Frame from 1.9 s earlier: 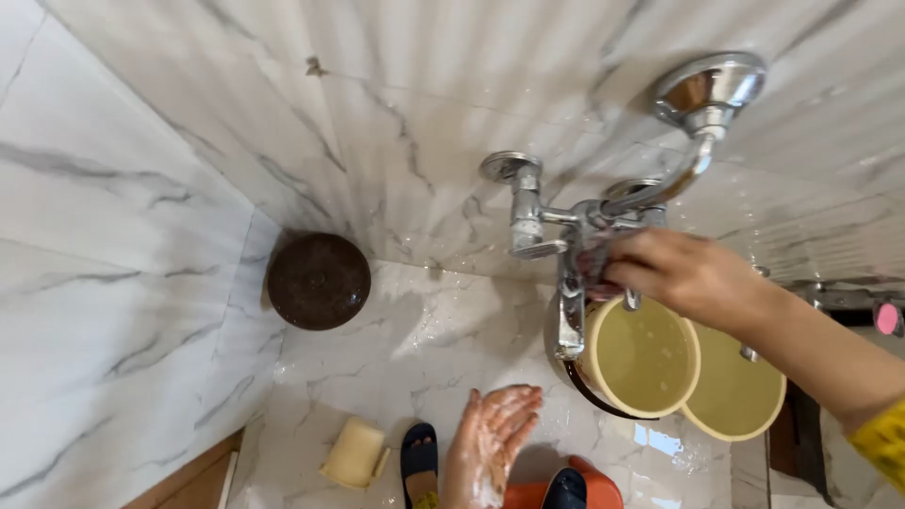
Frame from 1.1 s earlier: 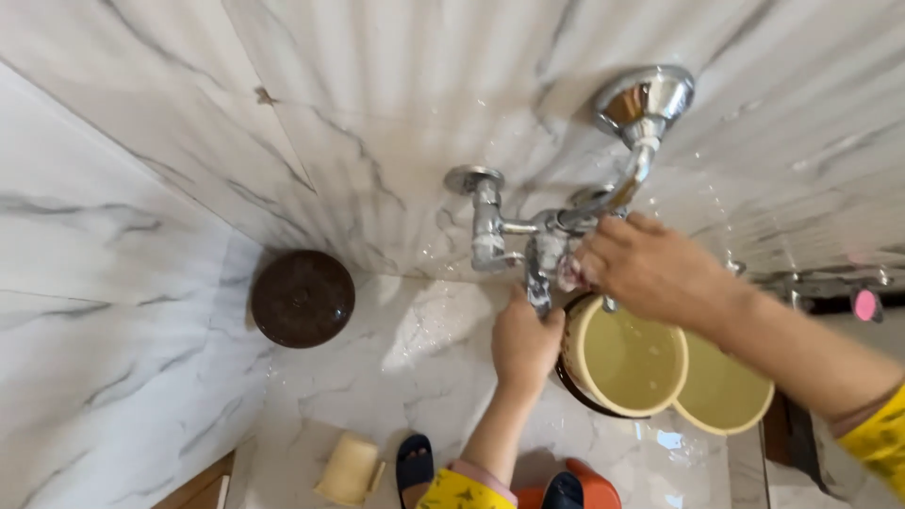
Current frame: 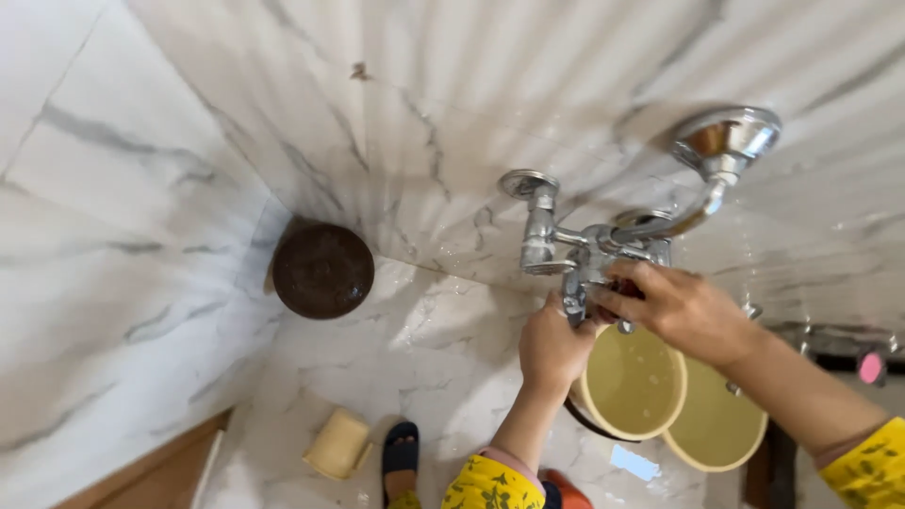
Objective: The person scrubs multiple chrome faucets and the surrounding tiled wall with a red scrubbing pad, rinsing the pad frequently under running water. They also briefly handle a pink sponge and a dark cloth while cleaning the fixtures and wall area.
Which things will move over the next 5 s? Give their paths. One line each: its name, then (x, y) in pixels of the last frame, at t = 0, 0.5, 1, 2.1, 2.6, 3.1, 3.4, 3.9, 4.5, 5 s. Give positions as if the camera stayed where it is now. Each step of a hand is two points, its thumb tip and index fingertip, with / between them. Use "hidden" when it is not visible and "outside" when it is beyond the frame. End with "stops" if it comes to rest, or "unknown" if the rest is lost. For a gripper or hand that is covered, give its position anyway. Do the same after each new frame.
red scrubbing cloth: (614, 290) (655, 268) (636, 266) (633, 218) (653, 238) (657, 223) (642, 221) (649, 249) (504, 212) (525, 194)
left hand: (603, 317)/(572, 308) (580, 319)/(578, 311) (593, 308)/(577, 292) (577, 311)/(543, 280) (573, 301)/(553, 279) (571, 297)/(550, 266) (563, 302)/(545, 273) (567, 299)/(549, 274) (564, 354)/(555, 360) (516, 367)/(520, 368)
right hand: (629, 303)/(596, 293) (633, 284)/(656, 269) (623, 266)/(633, 259) (642, 203)/(651, 221) (660, 217)/(652, 235) (667, 203)/(653, 217) (648, 212)/(646, 232) (656, 231)/(662, 244) (513, 200)/(513, 180) (536, 185)/(531, 168)

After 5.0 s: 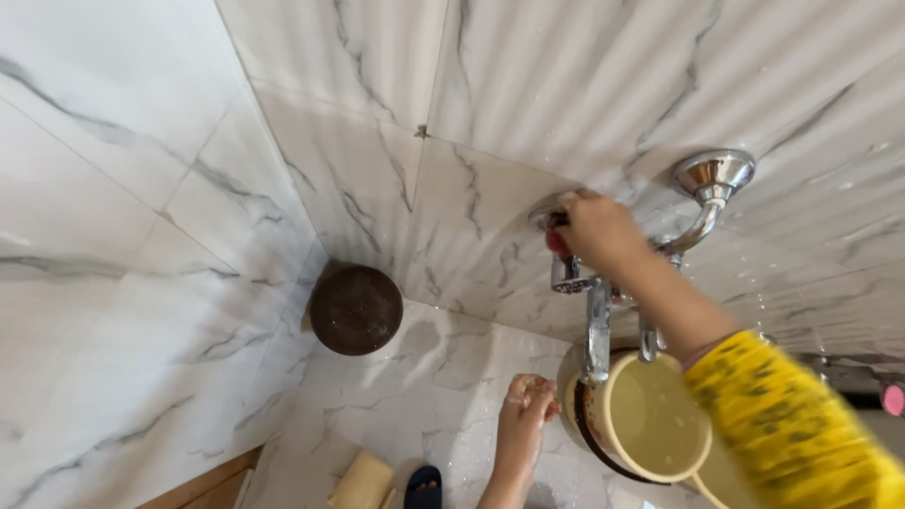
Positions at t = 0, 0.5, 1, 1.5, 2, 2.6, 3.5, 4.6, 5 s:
red scrubbing cloth: (559, 236) (577, 238) (711, 191) (713, 193) (695, 247) (661, 260) (687, 439) (687, 370) (689, 267)
left hand: (551, 386)/(554, 388) (547, 373)/(548, 377) (570, 370)/(578, 376) (573, 367)/(575, 368) (566, 360)/(571, 367) (569, 364)/(575, 372) (676, 403)/(670, 392) (640, 361)/(621, 341) (620, 332)/(598, 293)
right hand: (568, 229)/(563, 215) (601, 269)/(594, 272) (690, 190)/(686, 186) (718, 178)/(727, 180) (709, 243)/(709, 252) (668, 265)/(680, 272) (739, 435)/(702, 408) (697, 388)/(689, 374) (666, 283)/(676, 270)

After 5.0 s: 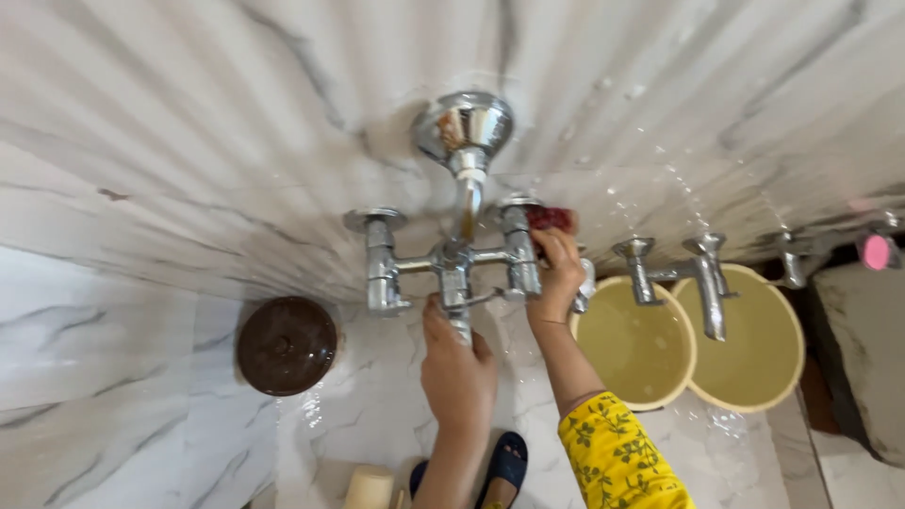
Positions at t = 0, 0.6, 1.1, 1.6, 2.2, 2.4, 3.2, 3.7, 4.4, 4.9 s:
red scrubbing cloth: (550, 222) (519, 230) (497, 246) (466, 233) (402, 244) (405, 249) (352, 258) (268, 283) (355, 251) (397, 267)
left hand: (474, 339)/(432, 300) (465, 345)/(422, 305) (484, 363)/(438, 319) (457, 340)/(417, 293) (324, 403)/(349, 394) (318, 400)/(355, 393) (264, 369)/(284, 361) (230, 388)/(242, 346) (211, 427)/(256, 392) (239, 430)/(276, 414)
right hand: (533, 248)/(533, 231) (508, 253)/(522, 240) (520, 250)/(522, 244) (443, 283)/(455, 270) (436, 260)/(441, 264) (437, 269)/(442, 266) (368, 266)/(399, 256) (293, 315)/(265, 303) (349, 297)/(356, 289) (398, 278)/(426, 256)

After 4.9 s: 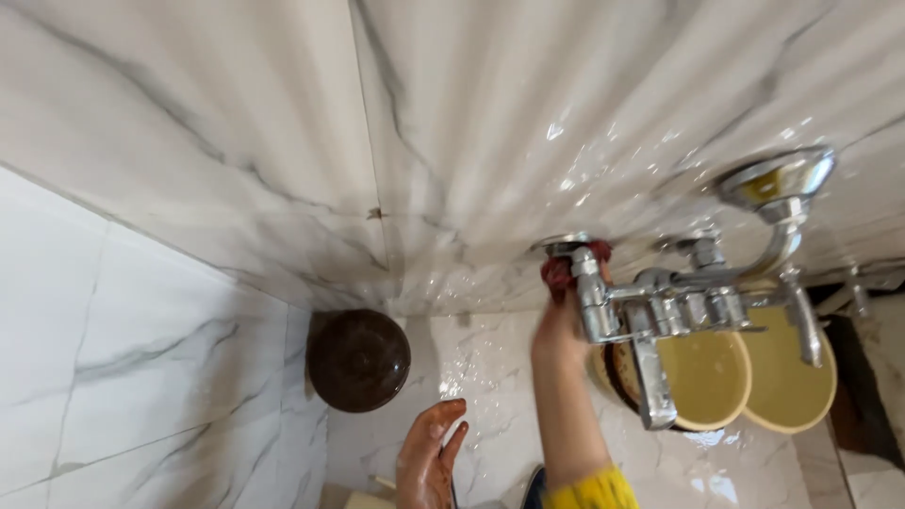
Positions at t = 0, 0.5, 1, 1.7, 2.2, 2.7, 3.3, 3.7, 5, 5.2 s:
red scrubbing cloth: (568, 269) (588, 293) (582, 313) (607, 319) (722, 159) (757, 252) (650, 278) (656, 264) (681, 289) (675, 288)
left hand: (439, 425)/(458, 410) (445, 394)/(468, 378) (482, 403)/(499, 386) (557, 406)/(574, 399) (548, 420)/(555, 406) (547, 414)/(559, 405) (549, 454)/(564, 441) (541, 466)/(557, 445) (616, 347)/(589, 326) (608, 348)/(584, 328)
right hand: (570, 279)/(600, 259) (626, 287)/(613, 265) (608, 275)/(551, 243) (633, 336)/(615, 329) (657, 215)/(681, 194) (719, 243)/(743, 268) (668, 254)/(641, 258) (664, 226)/(621, 257) (672, 288)/(667, 286) (678, 262)/(692, 275)

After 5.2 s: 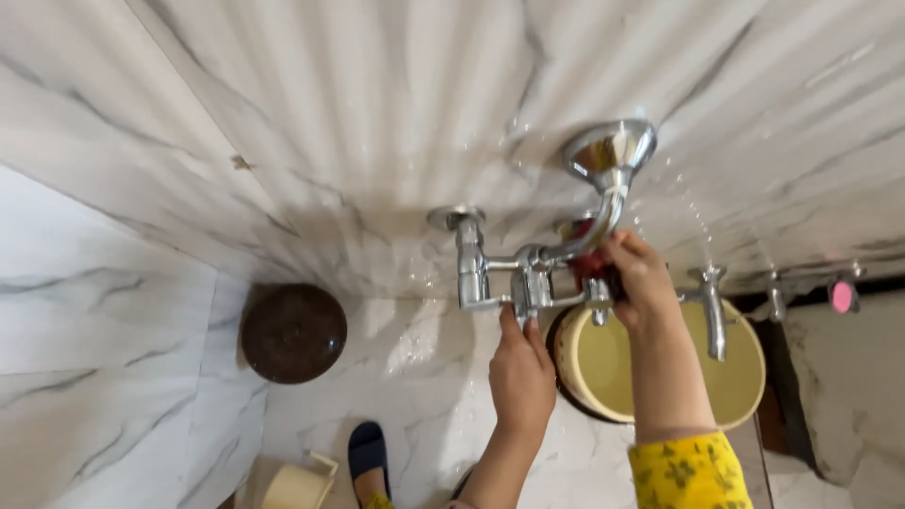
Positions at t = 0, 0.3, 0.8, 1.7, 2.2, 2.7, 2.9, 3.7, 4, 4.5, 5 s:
red scrubbing cloth: (597, 266) (559, 335) (561, 375) (628, 258) (617, 272) (673, 359) (757, 420) outside outside (903, 288) outside
pink oval soap bar: (841, 296) (841, 296) (841, 296) (841, 296) (841, 296) (841, 296) (841, 296) outside outside outside outside
left hand: (531, 323)/(513, 305) (502, 342)/(509, 326) (497, 390)/(516, 396) (627, 428)/(635, 432) (622, 415)/(633, 421) (681, 432)/(685, 439) (759, 447)/(759, 454) outside outside/(894, 339) (902, 357)/(880, 354) outside/(890, 351)
right hand: (602, 240)/(613, 253) (576, 322)/(571, 312) (576, 384)/(578, 366) (641, 266)/(633, 267) (633, 285)/(616, 276) (684, 360)/(674, 352) (765, 410)/(746, 411) outside outside (902, 298)/(898, 293) outside

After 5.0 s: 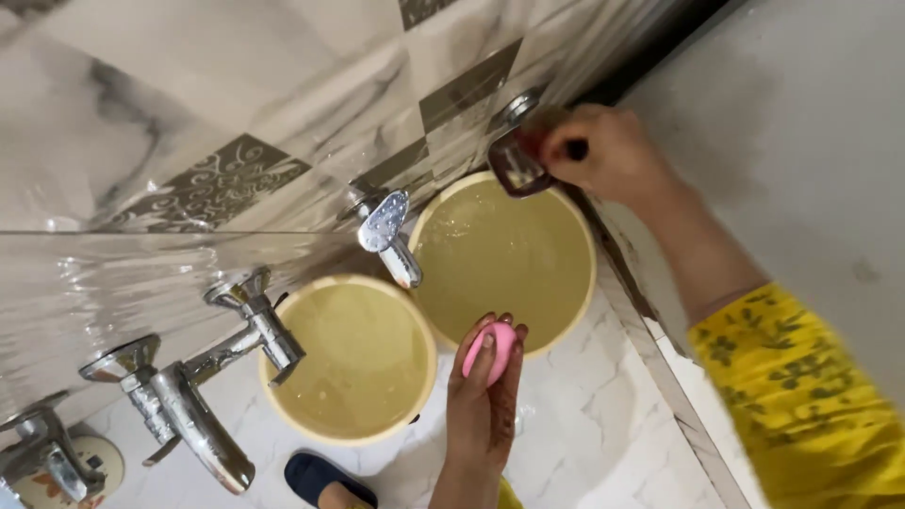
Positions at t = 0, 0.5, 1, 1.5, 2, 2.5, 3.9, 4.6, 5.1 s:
red scrubbing cloth: (537, 144) (550, 220) (509, 159) (584, 211) (563, 129) (551, 192) (519, 149) (531, 111) (512, 133)
pink oval soap bar: (488, 352) (474, 357) (477, 365) (462, 369) (444, 381) (441, 375) (444, 380) (438, 386) (444, 371)
left hand: (488, 340)/(491, 322) (467, 345)/(471, 326) (468, 351)/(475, 330) (455, 353)/(461, 333) (431, 366)/(439, 343) (429, 361)/(438, 339) (429, 373)/(438, 351) (425, 377)/(431, 351) (431, 361)/(441, 339)
right hand: (552, 165)/(548, 161) (553, 232)/(552, 236) (492, 186)/(500, 173) (597, 190)/(604, 179) (588, 117)/(561, 81) (556, 181)/(536, 166) (528, 148)/(522, 131) (538, 127)/(518, 122) (519, 164)/(513, 132)

